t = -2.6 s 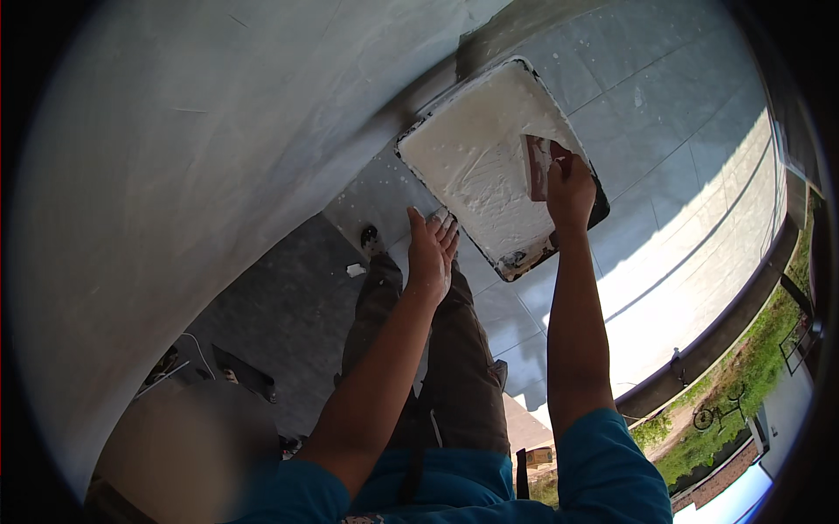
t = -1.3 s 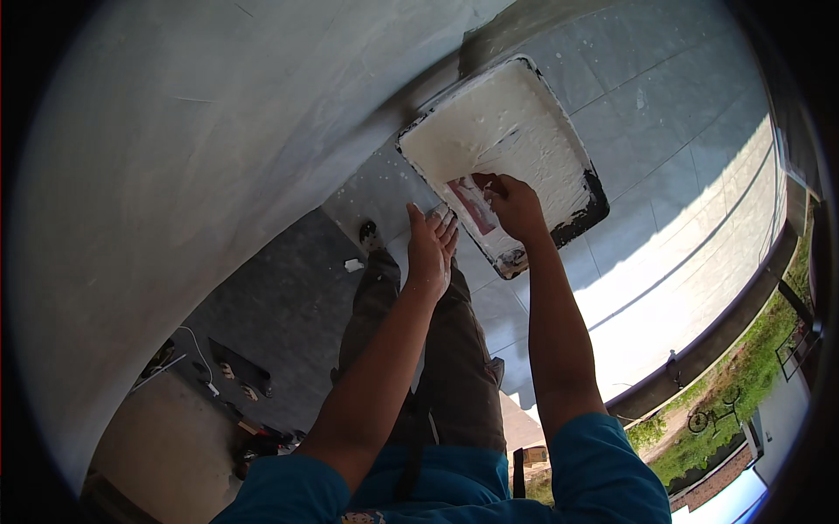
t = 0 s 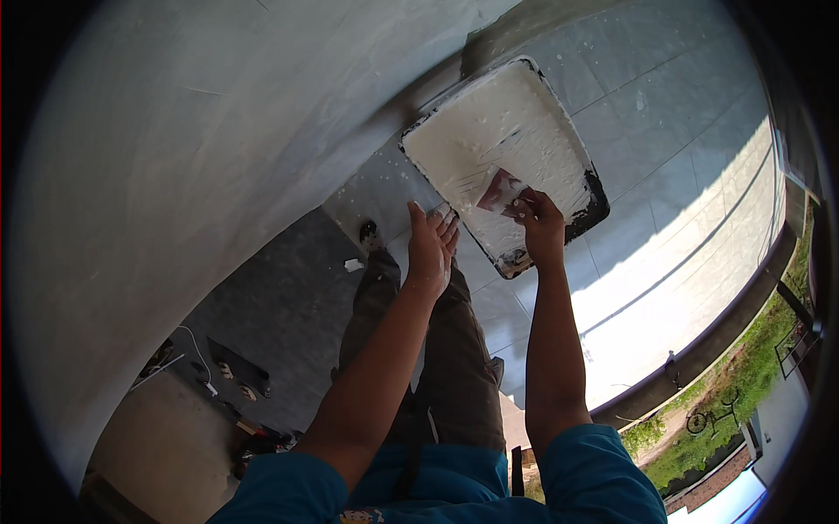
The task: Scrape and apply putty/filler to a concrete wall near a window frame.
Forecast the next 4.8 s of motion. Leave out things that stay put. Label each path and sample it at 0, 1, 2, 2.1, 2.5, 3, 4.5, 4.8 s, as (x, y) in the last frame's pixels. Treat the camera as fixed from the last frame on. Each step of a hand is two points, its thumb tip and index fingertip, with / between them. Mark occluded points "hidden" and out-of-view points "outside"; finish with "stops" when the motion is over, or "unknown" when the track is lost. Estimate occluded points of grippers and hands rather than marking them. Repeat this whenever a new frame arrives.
red plastic putty scraper: (503, 194) (581, 202) hidden hidden hidden hidden hidden hidden
right hand: (517, 205)/(517, 196) (597, 241)/(588, 212) unknown

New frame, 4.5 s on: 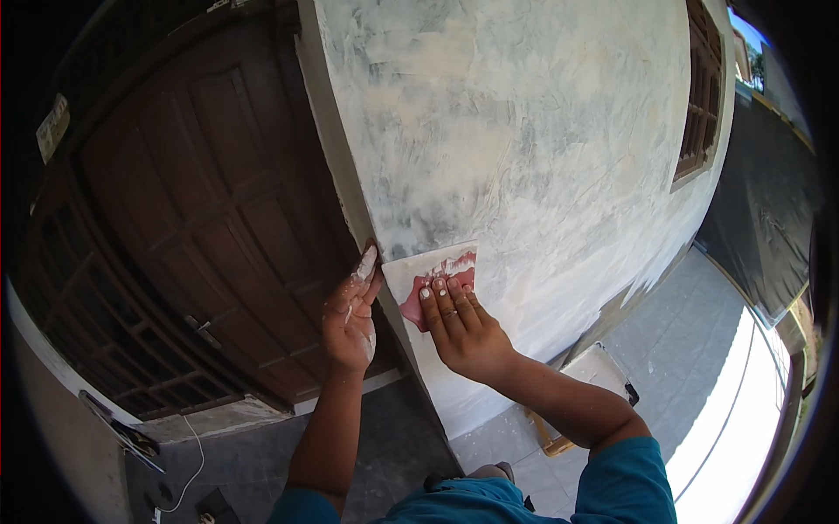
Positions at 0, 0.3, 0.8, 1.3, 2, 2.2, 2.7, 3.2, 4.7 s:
red plastic putty scraper: (430, 279) (491, 220) (473, 286) (550, 104) (431, 188) (431, 244) (439, 282) (437, 302) (444, 298)
right hand: (442, 317)/(433, 290) (525, 261)/(514, 226) (494, 321)/(485, 293) (559, 159)/(557, 129) (465, 242)/(447, 205) (480, 262)/(455, 233) (478, 297)/(457, 279) (474, 318)/(460, 295) (470, 320)/(458, 300)

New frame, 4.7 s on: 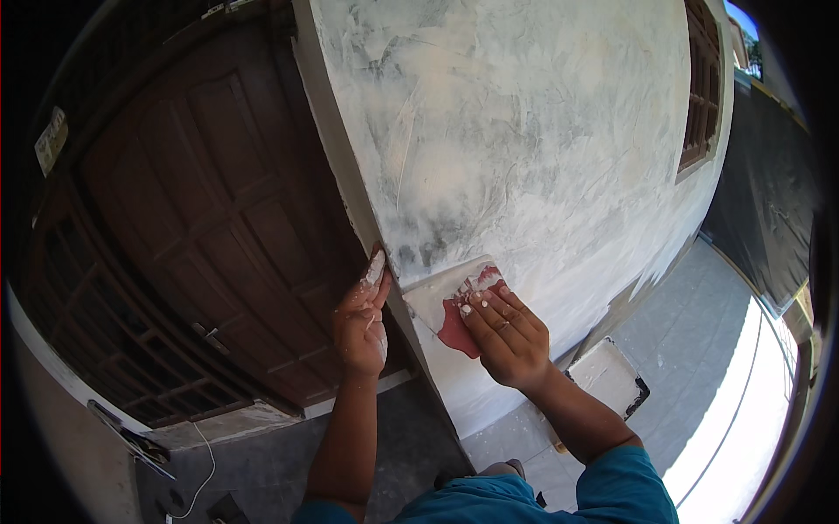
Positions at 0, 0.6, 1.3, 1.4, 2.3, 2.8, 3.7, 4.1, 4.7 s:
red plastic putty scraper: (455, 299) (445, 314) (498, 254) (514, 230) (472, 266) (437, 244) (492, 383) (576, 399) (614, 402)
left hand: (364, 312)/(374, 265) (336, 309)/(365, 276) (334, 313)/(361, 276) (336, 313)/(363, 276) (340, 308)/(369, 274) (337, 315)/(371, 278) (373, 353)/(394, 330) (407, 383)/(405, 369) (541, 426)/(533, 437)
right hand: (482, 320)/(470, 301) (463, 343)/(452, 326) (516, 297)/(512, 266) (521, 283)/(520, 250) (479, 312)/(474, 288) (454, 297)/(441, 268) (508, 403)/(500, 387) (583, 414)/(583, 403) (623, 400)/(624, 399)

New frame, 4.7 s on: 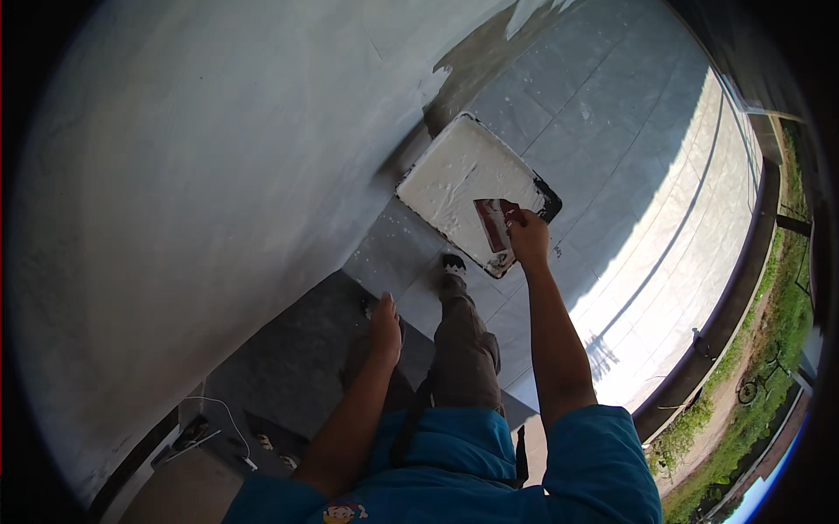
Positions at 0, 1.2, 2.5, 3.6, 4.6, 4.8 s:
red plastic putty scraper: (497, 223) (474, 191) (451, 225) (460, 225) (470, 213) (477, 214)
right hand: (512, 222)/(515, 214) (491, 201)/(481, 187) (463, 220)/(462, 212) (473, 219)/(472, 213) (488, 212)/(482, 205) (492, 216)/(488, 211)

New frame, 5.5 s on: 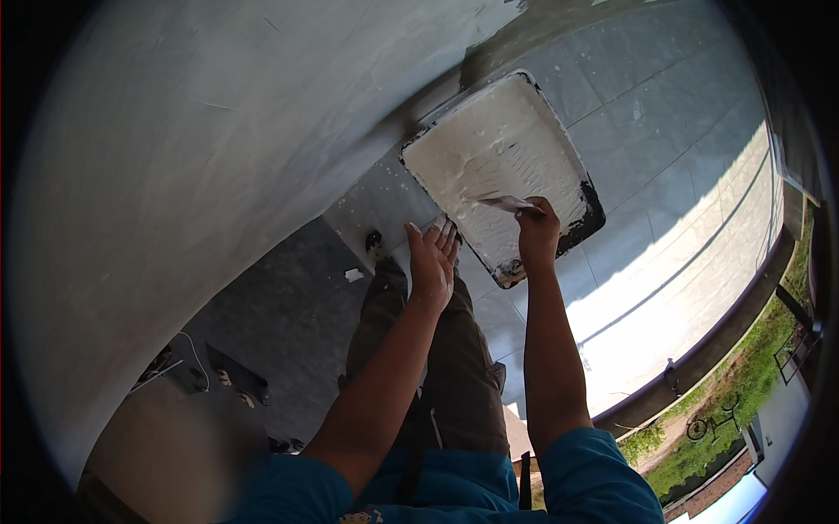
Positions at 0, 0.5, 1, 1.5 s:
red plastic putty scraper: (506, 203) (511, 203) (527, 205) (374, 303)
right hand: (517, 209)/(518, 205) (521, 214)/(520, 206) (534, 230)/(536, 223) (442, 351)/(415, 273)

